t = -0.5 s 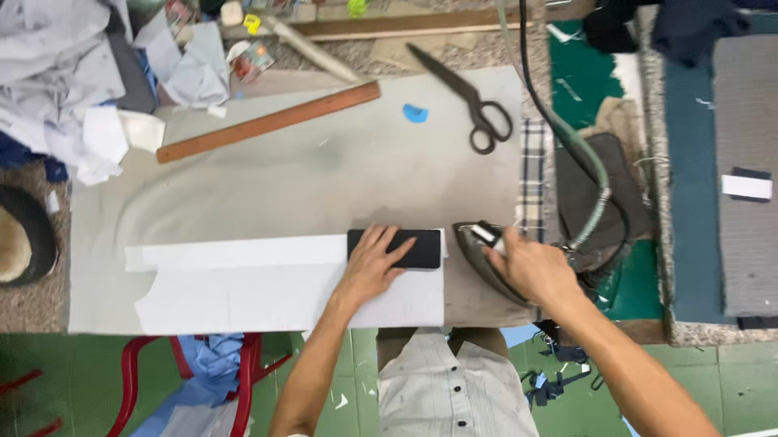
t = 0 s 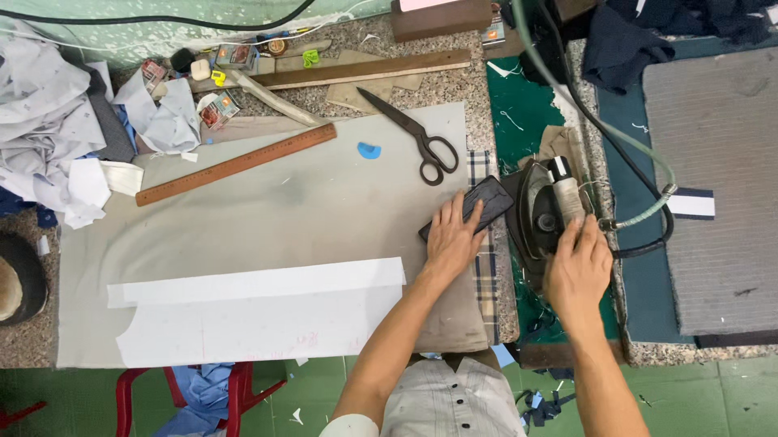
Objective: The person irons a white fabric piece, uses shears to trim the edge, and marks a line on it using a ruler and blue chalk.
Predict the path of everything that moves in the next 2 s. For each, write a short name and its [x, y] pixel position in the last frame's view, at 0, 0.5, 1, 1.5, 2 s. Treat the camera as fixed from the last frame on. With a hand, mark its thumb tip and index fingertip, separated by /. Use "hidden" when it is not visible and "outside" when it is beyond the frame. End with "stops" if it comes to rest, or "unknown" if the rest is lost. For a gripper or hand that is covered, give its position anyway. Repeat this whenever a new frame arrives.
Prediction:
large dark shears: [417, 134] [418, 133] [441, 317] [404, 360] [397, 335]
left hand: [486, 231]/[481, 204] [383, 311]/[375, 304] [395, 330]/[386, 327] [383, 329]/[378, 332] [383, 329]/[379, 330]
right hand: [546, 253]/[577, 218] [433, 166]/[432, 139] [435, 363]/[445, 338] [404, 399]/[400, 393] [390, 368]/[391, 366]

